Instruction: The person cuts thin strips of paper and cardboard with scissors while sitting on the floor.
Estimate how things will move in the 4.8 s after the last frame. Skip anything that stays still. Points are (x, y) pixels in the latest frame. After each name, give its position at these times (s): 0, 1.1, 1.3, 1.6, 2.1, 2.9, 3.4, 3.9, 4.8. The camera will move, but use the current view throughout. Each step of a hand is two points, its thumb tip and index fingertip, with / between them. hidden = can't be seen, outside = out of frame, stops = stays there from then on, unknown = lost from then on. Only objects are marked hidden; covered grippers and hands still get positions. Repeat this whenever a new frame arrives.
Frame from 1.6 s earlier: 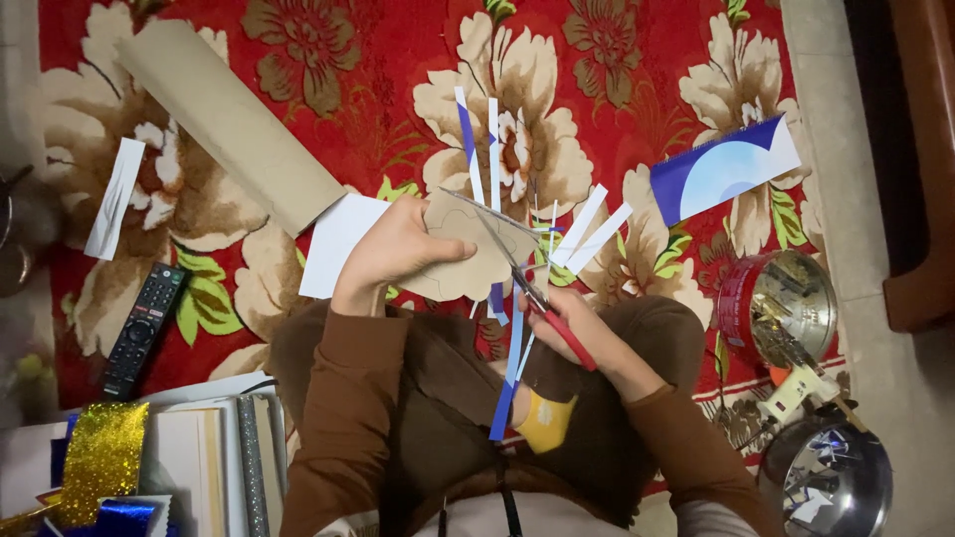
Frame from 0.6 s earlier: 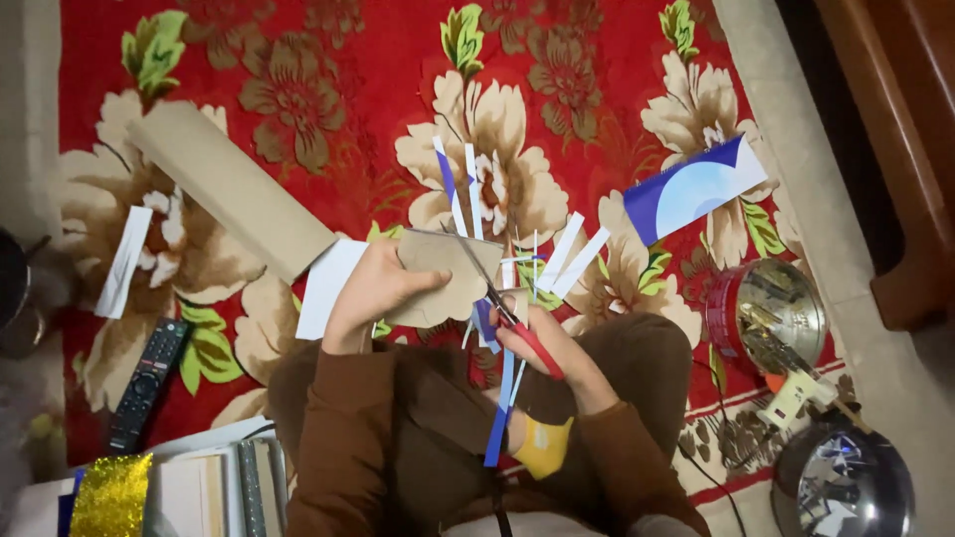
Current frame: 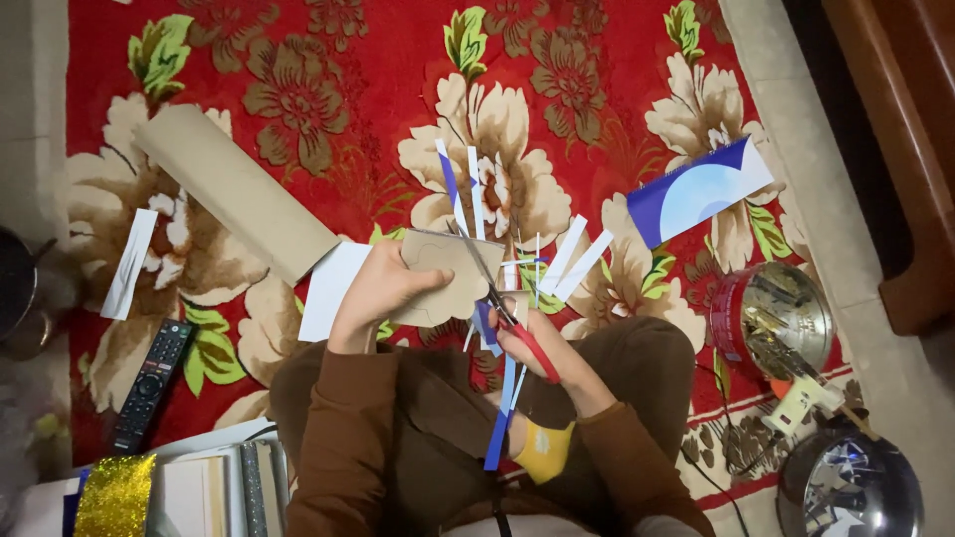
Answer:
red-handled scissors: (503, 309) (491, 312) (490, 311) (495, 304) (513, 304) (512, 303) (514, 287) (491, 287) (491, 289)
small brown cardboard piece with flower outline: (449, 277) (438, 279) (439, 281) (447, 275) (476, 272) (463, 272) (481, 233) (449, 236) (447, 228)
left hand: (445, 284)/(442, 274) (429, 289)/(430, 279) (432, 290)/(432, 280) (452, 278)/(445, 264) (488, 269)/(474, 263) (472, 272)/(463, 262) (424, 242)/(441, 207) (469, 242)/(451, 246) (476, 246)/(454, 239)
right hand: (498, 333)/(490, 326) (483, 338)/(488, 333) (486, 339)/(489, 336) (482, 328)/(478, 326) (479, 326)/(469, 317) (481, 321)/(480, 347) (486, 297)/(483, 305) (461, 299)/(462, 294) (467, 310)/(462, 296)

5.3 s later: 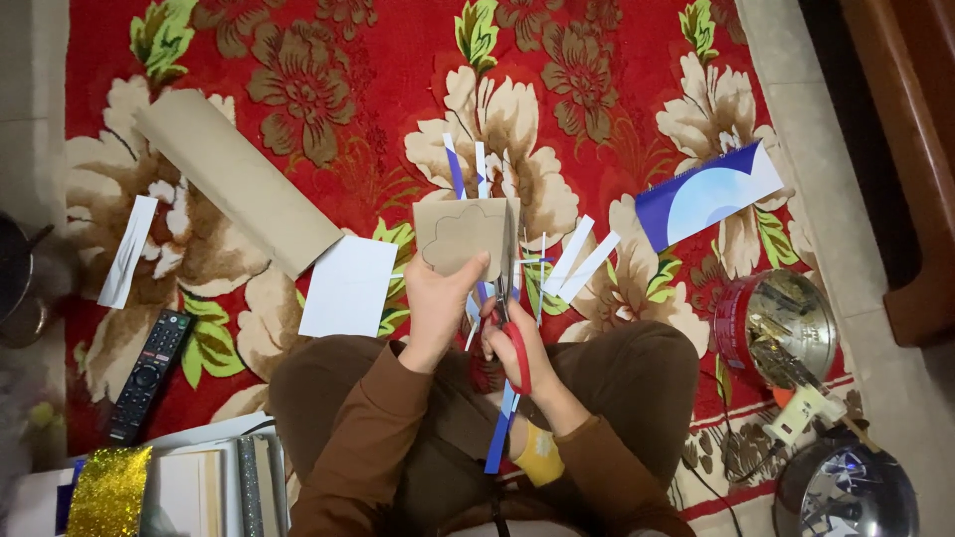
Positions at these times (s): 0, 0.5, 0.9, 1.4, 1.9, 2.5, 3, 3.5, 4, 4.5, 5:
red-handled scissors: (503, 304) (503, 302) (507, 305) (512, 302) (527, 303) (529, 300) (522, 299) (515, 300) (506, 299) (500, 300) (497, 306)
small brown cardboard piece with flower outline: (464, 239) (465, 240) (470, 251) (473, 251) (496, 264) (497, 265) (482, 257) (476, 259) (465, 258) (461, 252) (450, 248)
left hand: (488, 256)/(466, 241) (485, 257)/(466, 244) (489, 263)/(469, 250) (500, 264)/(475, 248) (492, 276)/(482, 268) (493, 283)/(479, 268) (489, 265)/(473, 248) (497, 268)/(473, 253) (479, 260)/(458, 254) (471, 260)/(453, 248) (462, 266)/(442, 238)
right hand: (487, 330)/(481, 316) (491, 331)/(483, 318) (490, 330)/(483, 316) (490, 327)/(485, 315) (498, 311)/(487, 321) (506, 310)/(504, 313) (497, 317)/(496, 316) (489, 318)/(491, 317) (485, 319)/(482, 311) (482, 328)/(476, 315) (486, 338)/(479, 326)

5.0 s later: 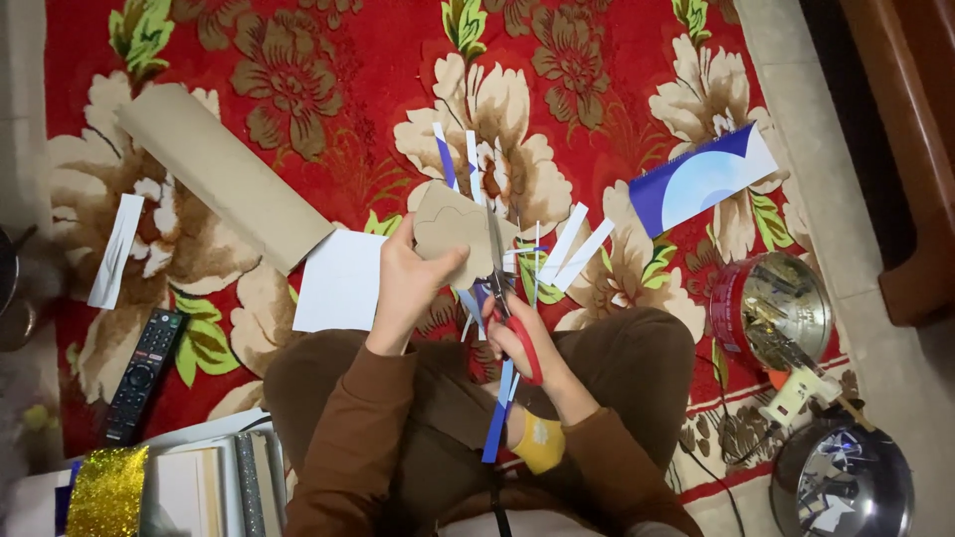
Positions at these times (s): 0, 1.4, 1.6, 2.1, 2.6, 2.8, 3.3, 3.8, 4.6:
red-handled scissors: (501, 295) (516, 301) (511, 302) (513, 296) (530, 294) (530, 293) (532, 289) (526, 296) (505, 301)
small brown cardboard piece with flower outline: (457, 236) (474, 267) (470, 265) (474, 262) (502, 264) (499, 263) (496, 268) (491, 266) (462, 251)
left hand: (468, 254)/(449, 225) (475, 277)/(463, 261) (468, 272)/(460, 259) (478, 267)/(468, 256) (505, 274)/(497, 260) (506, 272)/(495, 256) (504, 275)/(493, 263) (497, 262)/(487, 262) (465, 254)/(456, 250)
right hand: (490, 327)/(483, 315) (505, 324)/(505, 325) (505, 329)/(500, 323) (494, 314)/(490, 324) (498, 310)/(497, 327) (500, 311)/(499, 332) (504, 311)/(497, 318) (501, 314)/(498, 308) (495, 334)/(486, 320)

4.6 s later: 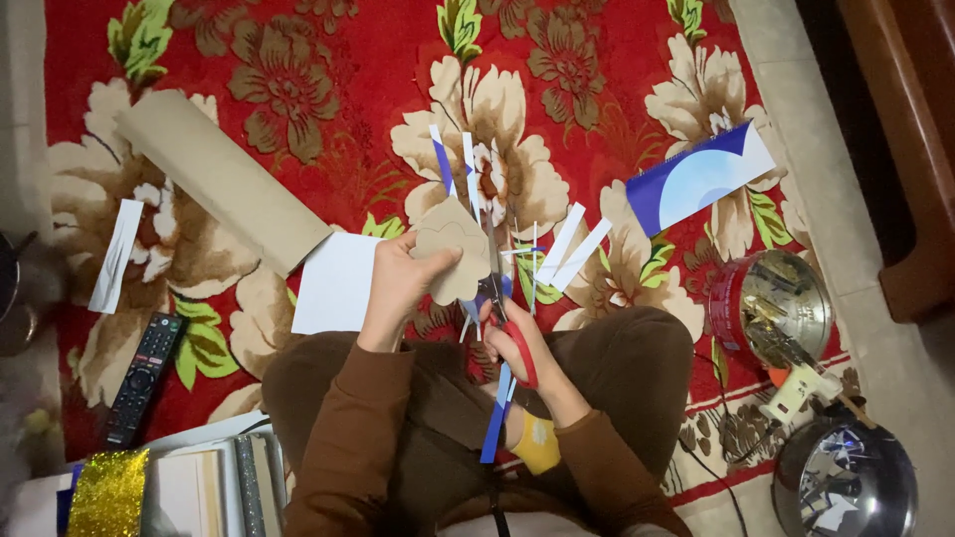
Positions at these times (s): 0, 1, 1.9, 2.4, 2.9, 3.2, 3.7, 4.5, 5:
red-handled scissors: (500, 301) (496, 318) (505, 298) (513, 297) (520, 299) (514, 300) (497, 304) (509, 290) (503, 292)
small brown cardboard piece with flower outline: (454, 252) (437, 267) (474, 263) (491, 264) (490, 263) (486, 265) (453, 272) (477, 230) (467, 236)
left hand: (457, 255)/(448, 251) (443, 269)/(439, 262) (482, 259)/(471, 253) (492, 256)/(484, 254) (495, 258)/(483, 254) (496, 262)/(484, 259) (455, 275)/(449, 273) (489, 249)/(476, 243) (487, 253)/(471, 246)
right hand: (490, 334)/(481, 320) (495, 341)/(489, 337) (477, 317)/(480, 324) (487, 316)/(485, 334) (498, 316)/(493, 318) (493, 319)/(492, 325) (488, 337)/(480, 329) (492, 313)/(489, 301) (485, 317)/(480, 306)

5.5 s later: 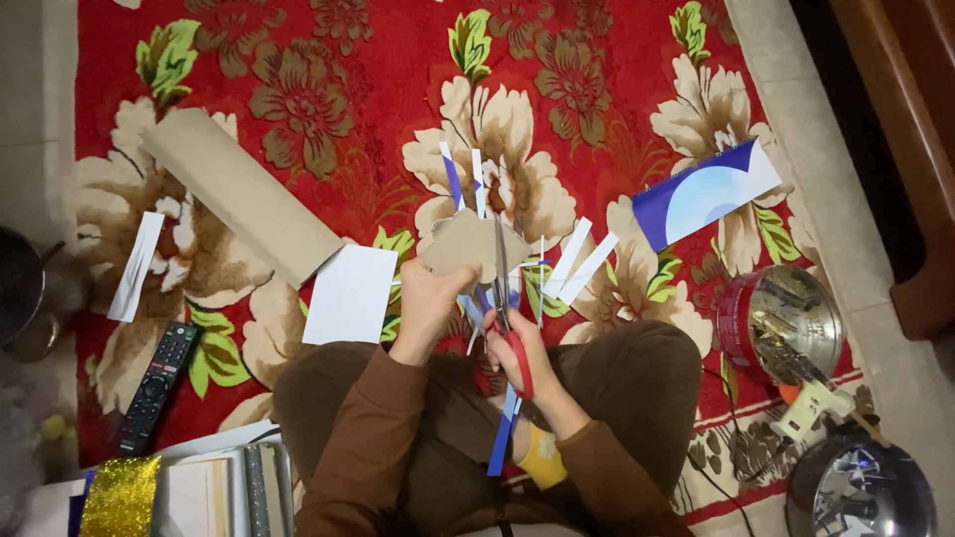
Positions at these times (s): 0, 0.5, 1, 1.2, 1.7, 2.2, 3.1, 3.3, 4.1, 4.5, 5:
red-handled scissors: (503, 309) (506, 310) (525, 306) (522, 307) (518, 304) (518, 308) (517, 305) (507, 302) (494, 314) stops
small brown cardboard piece with flower outline: (472, 249) (476, 249) (502, 261) (499, 263) (496, 265) (496, 269) (486, 275) (473, 268) (447, 264) (445, 265) (455, 272)
left hand: (481, 268)/(468, 262) (483, 268)/(470, 269) (502, 268)/(487, 260) (499, 272)/(479, 269) (499, 276)/(479, 277) (496, 277)/(479, 278) (483, 277)/(472, 273) (473, 268)/(462, 263) (456, 262)/(437, 264) (447, 266)/(433, 265) (457, 274)/(447, 271)
right hand: (491, 337)/(483, 328) (497, 338)/(490, 331) (501, 318)/(496, 321) (498, 319)/(492, 326) (493, 318)/(492, 328) (493, 319)/(493, 335) (495, 322)/(493, 326) (489, 328)/(487, 322) (491, 342)/(483, 334) stops

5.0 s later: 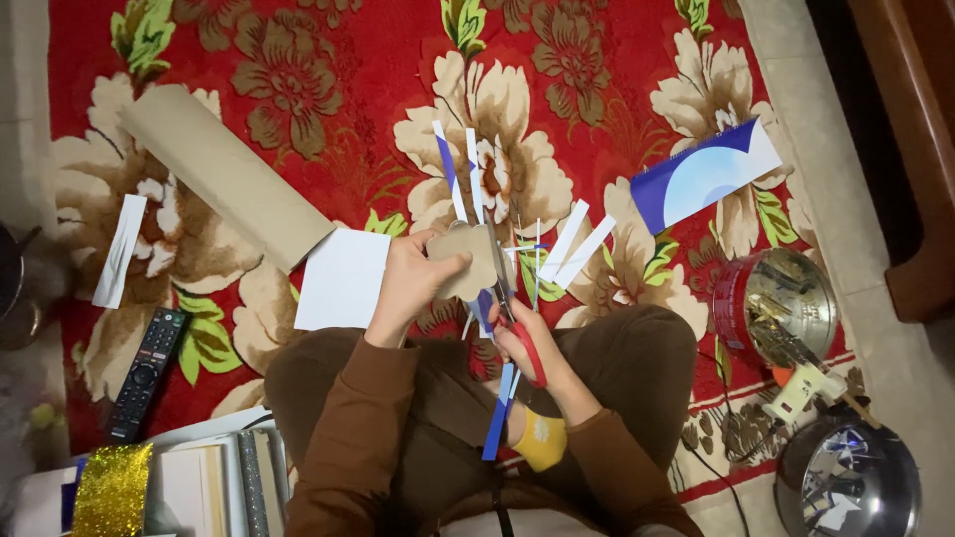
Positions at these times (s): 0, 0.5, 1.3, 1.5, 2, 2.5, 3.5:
red-handled scissors: (504, 304) (524, 302) (517, 306) (516, 305) (537, 299) (542, 300) (532, 293)
small brown cardboard piece with flower outline: (464, 261) (499, 266) (483, 274) (483, 273) (513, 278) (519, 278) (503, 276)
left hand: (467, 263)/(456, 260) (499, 268)/(489, 256) (470, 278)/(467, 273) (470, 278)/(469, 271) (516, 279)/(505, 267) (520, 277)/(509, 271) (497, 277)/(497, 268)
right hand: (497, 331)/(489, 321) (502, 320)/(499, 321) (510, 333)/(500, 321) (507, 334)/(497, 320) (511, 317)/(512, 324) (511, 322)/(513, 347) (513, 320)/(506, 292)

